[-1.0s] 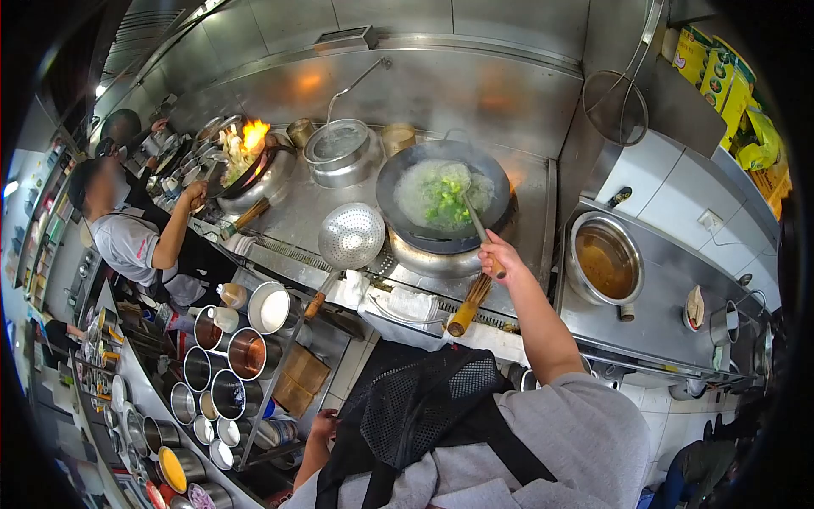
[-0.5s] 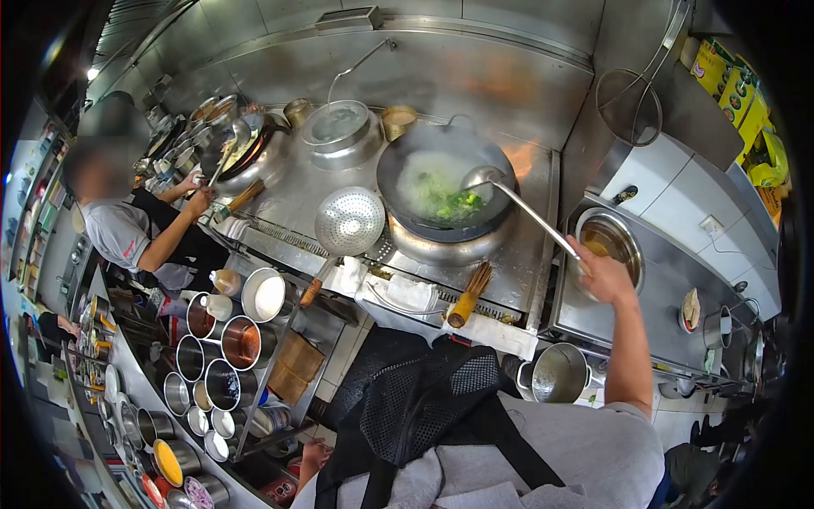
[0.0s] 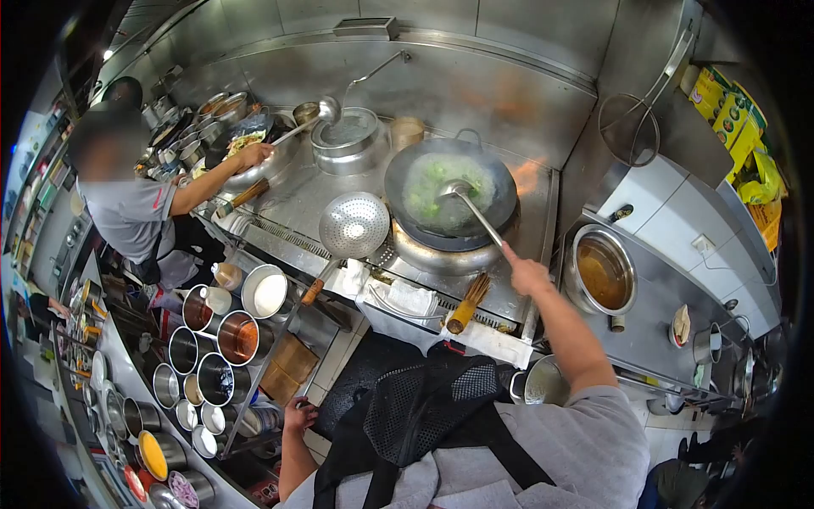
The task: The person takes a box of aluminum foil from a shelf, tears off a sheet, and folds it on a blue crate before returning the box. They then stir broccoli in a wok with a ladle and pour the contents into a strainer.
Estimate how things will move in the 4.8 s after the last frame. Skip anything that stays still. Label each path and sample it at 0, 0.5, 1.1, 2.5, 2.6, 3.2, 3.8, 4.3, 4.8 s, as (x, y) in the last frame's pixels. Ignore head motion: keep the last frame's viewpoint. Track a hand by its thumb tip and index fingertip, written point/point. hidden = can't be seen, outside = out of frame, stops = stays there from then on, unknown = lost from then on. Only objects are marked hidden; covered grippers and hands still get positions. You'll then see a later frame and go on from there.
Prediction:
long-handled steel ladle: (478, 216) (479, 203) (482, 240) (405, 108) (426, 113) (481, 194) (512, 207) (529, 207) (523, 204)
large black wok: (450, 192) (450, 192) (450, 192) (450, 192) (450, 192) (450, 192) (449, 195) (458, 217) (450, 224)
small white cloth: (348, 279) (348, 279) (348, 279) (260, 247) (254, 249) (316, 270) (422, 242) (419, 274) (400, 287)
left hand: (309, 408)/(306, 397) (293, 451)/(297, 441) (276, 442)/(278, 433) (256, 237)/(264, 228) (250, 240)/(263, 234) (314, 254)/(322, 259) (430, 229)/(431, 230) (424, 259)/(423, 262) (405, 274)/(407, 277)
right hand: (522, 273)/(506, 239) (474, 260)/(487, 229) (487, 306)/(493, 269) (417, 122)/(418, 121) (435, 127)/(439, 125) (494, 231)/(508, 224) (525, 297)/(533, 260) (560, 304)/(560, 265) (563, 314)/(561, 270)

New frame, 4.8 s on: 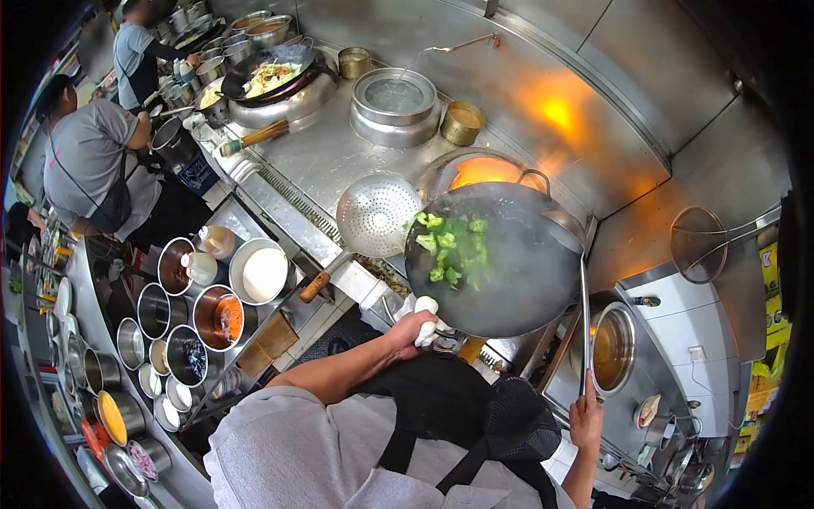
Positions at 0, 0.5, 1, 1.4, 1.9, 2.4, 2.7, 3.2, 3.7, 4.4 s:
long-handled steel ladle: (584, 282) (581, 284) (576, 264) (569, 201) (593, 191) (628, 386) (609, 391) (609, 331) (573, 259) (453, 198)
large black wok: (493, 260) (485, 259) (475, 249) (471, 210) (495, 192) (494, 214) stops
small white cloth: (424, 321) (406, 325) (384, 322) (383, 312) (431, 303) (464, 260) (462, 271) (384, 282) (388, 282) (350, 308)
left hand: (436, 313)/(435, 315) (422, 314)/(424, 320) (406, 307)/(409, 319) (408, 296)/(413, 313) (448, 285)/(454, 299) (466, 249)/(464, 249) (454, 248)/(455, 258) (379, 288)/(381, 271) (382, 294)/(376, 270) (297, 421)/(278, 413)
right hand: (576, 406)/(593, 367) (595, 415)/(606, 374) (634, 396)/(628, 351) (707, 336)/(674, 285) (708, 343)/(682, 285) (565, 433)/(594, 422) (573, 428)/(593, 418) (569, 396)/(595, 374) (536, 359)/(562, 326) (488, 302)/(487, 263)

